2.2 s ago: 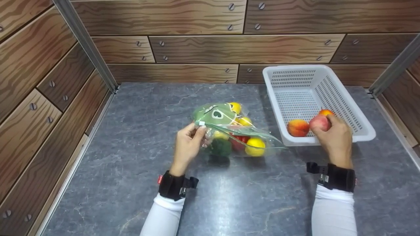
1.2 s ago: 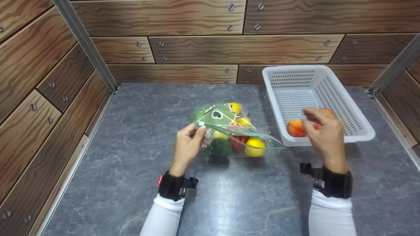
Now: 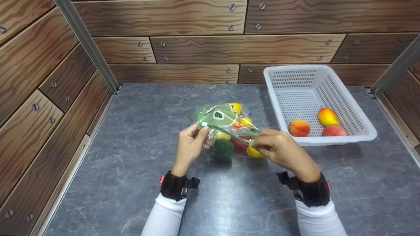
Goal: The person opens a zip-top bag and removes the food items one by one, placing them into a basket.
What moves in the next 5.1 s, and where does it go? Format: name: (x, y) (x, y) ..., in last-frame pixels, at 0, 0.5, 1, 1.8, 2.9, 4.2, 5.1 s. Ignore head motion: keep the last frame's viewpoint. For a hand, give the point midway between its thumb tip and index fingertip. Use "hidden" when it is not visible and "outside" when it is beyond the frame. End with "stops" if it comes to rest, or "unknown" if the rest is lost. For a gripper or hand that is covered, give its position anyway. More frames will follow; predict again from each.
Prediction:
yellow lemon: (255, 150) (255, 150) (255, 150) (255, 150) (244, 155) (263, 142) (315, 118)
left hand: (215, 133) (214, 131) (213, 130) (214, 142) (214, 141) (213, 139) (213, 137)
right hand: (258, 150) (257, 147) (258, 150) (256, 136) (246, 155) (266, 144) (316, 120)

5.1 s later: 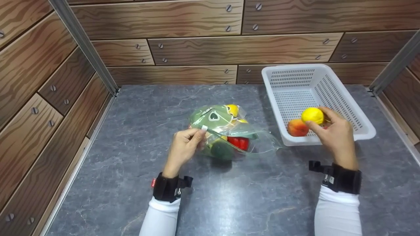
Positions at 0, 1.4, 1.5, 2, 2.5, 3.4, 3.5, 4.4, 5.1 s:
yellow lemon: (312, 117) (309, 130) (309, 130) (312, 131) stops
right hand: (315, 119) (314, 128) (313, 127) (315, 126) (314, 117) (257, 146) (255, 147) (235, 152) (233, 153)

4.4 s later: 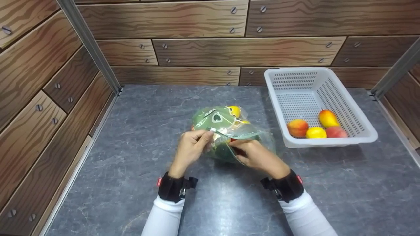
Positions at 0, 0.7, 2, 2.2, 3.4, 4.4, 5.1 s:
dark green avocado: (224, 151) (226, 153) (232, 154) (235, 154) (260, 146) (296, 123) (301, 120)
right hand: (237, 153) (235, 154) (237, 156) (240, 155) (268, 147) (304, 128) (308, 123)

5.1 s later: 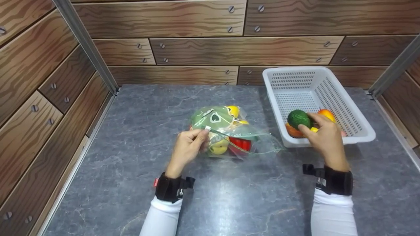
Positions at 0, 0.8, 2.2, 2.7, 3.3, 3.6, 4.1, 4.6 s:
dark green avocado: (299, 120) (293, 131) stops
right hand: (307, 123) (301, 129) (257, 147) (249, 150) (245, 141) (243, 147) stops

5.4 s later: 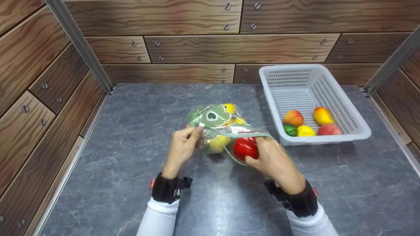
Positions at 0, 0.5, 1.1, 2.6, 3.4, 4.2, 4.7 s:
red bell pepper: (246, 149) (251, 148) (268, 138) (309, 116) (310, 110) (295, 93) (295, 93)
right hand: (256, 152) (257, 151) (275, 140) (317, 117) (316, 122) (269, 145) (263, 157)

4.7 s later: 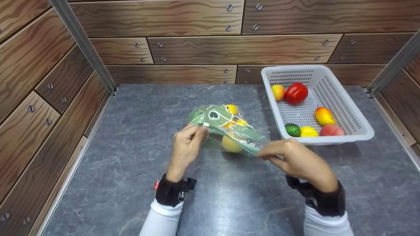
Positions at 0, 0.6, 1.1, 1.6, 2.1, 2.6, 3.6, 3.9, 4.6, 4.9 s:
round pale yellow pear: (232, 143) (232, 143) (232, 143) (232, 143) (232, 145) (229, 147) (235, 146) (238, 146) (243, 149) (248, 147)
right hand: (264, 157) (255, 154) (251, 146) (244, 149) (236, 145) (234, 148) (237, 145) (242, 145) (252, 151) (257, 148)

